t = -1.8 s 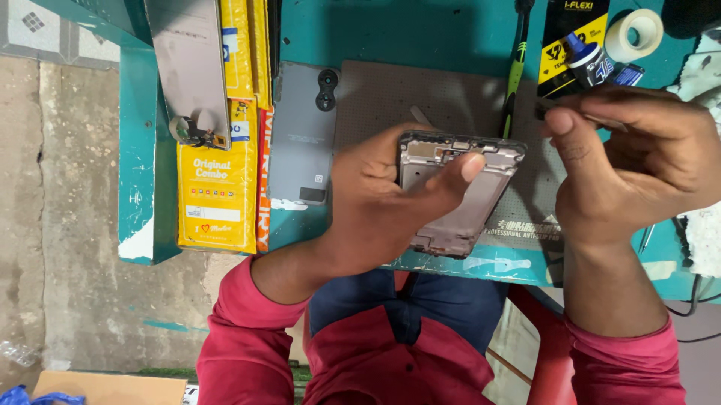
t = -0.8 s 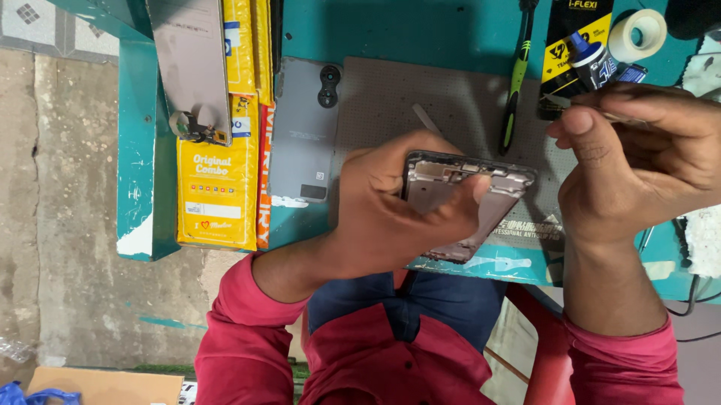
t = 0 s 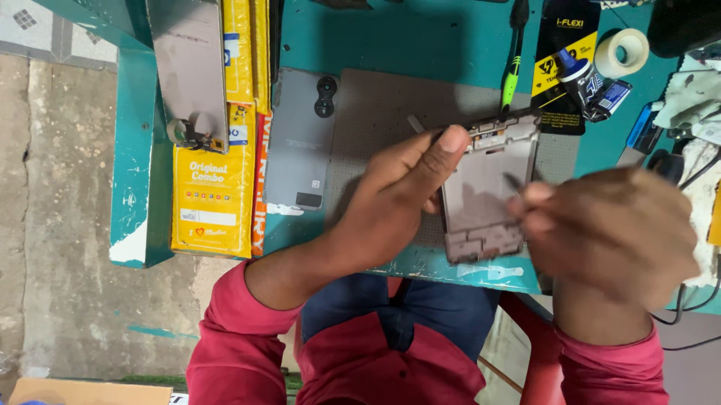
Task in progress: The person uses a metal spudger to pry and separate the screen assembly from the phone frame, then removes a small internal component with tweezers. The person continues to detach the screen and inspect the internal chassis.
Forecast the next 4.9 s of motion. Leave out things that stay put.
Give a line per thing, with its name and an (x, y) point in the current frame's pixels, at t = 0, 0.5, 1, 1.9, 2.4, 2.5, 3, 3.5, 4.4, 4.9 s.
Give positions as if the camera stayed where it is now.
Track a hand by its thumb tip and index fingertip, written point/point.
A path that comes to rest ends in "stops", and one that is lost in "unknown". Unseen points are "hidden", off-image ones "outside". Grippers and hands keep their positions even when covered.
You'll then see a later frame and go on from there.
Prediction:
phone frame chassis: (488, 189) (486, 190) (487, 182) (509, 174) (512, 172) stops
metal blade spudger: (518, 189) (479, 179) (482, 177) (481, 173) (481, 170) (480, 170) (482, 169) stops
left hand: (449, 140)/(478, 167) (452, 137)/(473, 182) (458, 146)/(485, 164) (453, 139)/(477, 174) (451, 138)/(479, 170) (451, 140)/(480, 170) (454, 137)/(488, 164) (459, 151)/(494, 166) (461, 157)/(496, 147) (459, 157)/(488, 168)
right hand: (522, 196)/(528, 208) (485, 198)/(488, 208) (491, 203)/(488, 202) (499, 205)/(479, 190) (481, 201)/(475, 182) (482, 201)/(473, 184) (483, 198)/(475, 181) (489, 196)/(482, 187) stops

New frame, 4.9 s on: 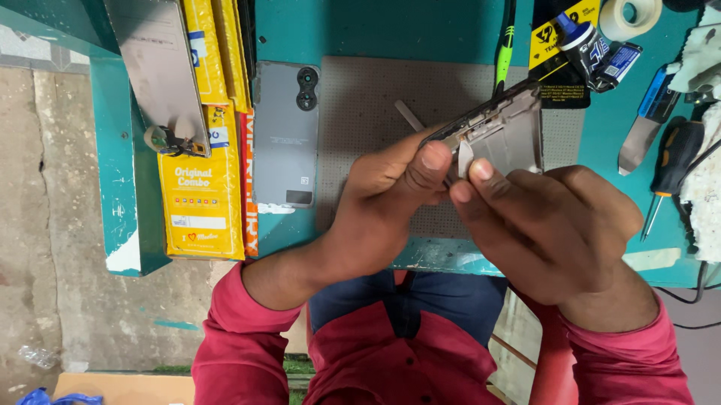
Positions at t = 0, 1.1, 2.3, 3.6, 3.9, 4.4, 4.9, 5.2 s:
phone frame chassis: (498, 155) (498, 149) (502, 151) (475, 185) (478, 185) (469, 182) (480, 174) (473, 183)
metal blade spudger: (464, 163) (466, 160) (465, 161) (599, 123) (638, 109) hidden hidden hidden
left hand: (433, 149)/(472, 156) (427, 141)/(471, 160) (426, 147)/(471, 158) (427, 129)/(464, 132) (444, 142)/(471, 125) (437, 142)/(456, 121) (436, 148)/(469, 124) (441, 152)/(465, 132)
right hand: (472, 188)/(463, 182) (473, 180)/(466, 177) (476, 185)/(466, 182) (586, 135)/(629, 132) (616, 116)/(635, 118) (638, 80)/(628, 76) (617, 96)/(605, 97) (615, 98)/(600, 102)

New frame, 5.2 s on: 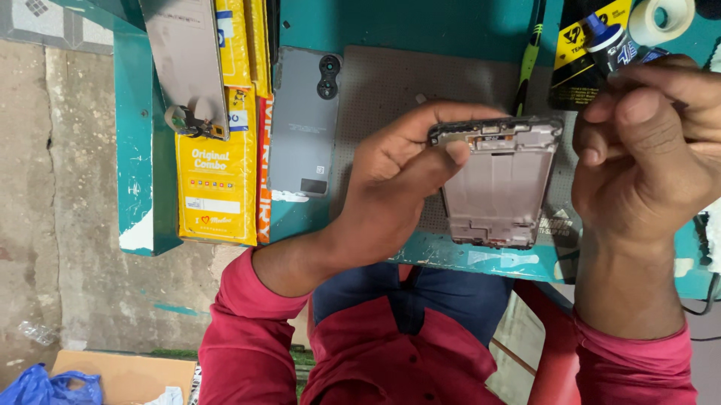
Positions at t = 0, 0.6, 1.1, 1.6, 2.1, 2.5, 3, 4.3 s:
phone frame chassis: (496, 181) (485, 192) (500, 164) (484, 118) (542, 102) (533, 110) (531, 118) (537, 124)
metal blade spudger: hidden hidden (618, 100) (581, 153) (684, 75) (658, 119) (645, 125) (668, 127)
left hand: (465, 148)/(490, 129) (456, 173)/(485, 155) (470, 147)/(487, 121) (407, 128)/(421, 81) (439, 129)/(444, 74) (444, 119)/(457, 98) (445, 123)/(456, 104) (454, 134)/(461, 107)
right hand: (644, 103)/(627, 107) (643, 103)/(624, 109) (627, 118)/(617, 107) (574, 163)/(568, 134) (655, 87)/(650, 72) (643, 117)/(656, 107) (651, 114)/(657, 106) (658, 134)/(666, 110)

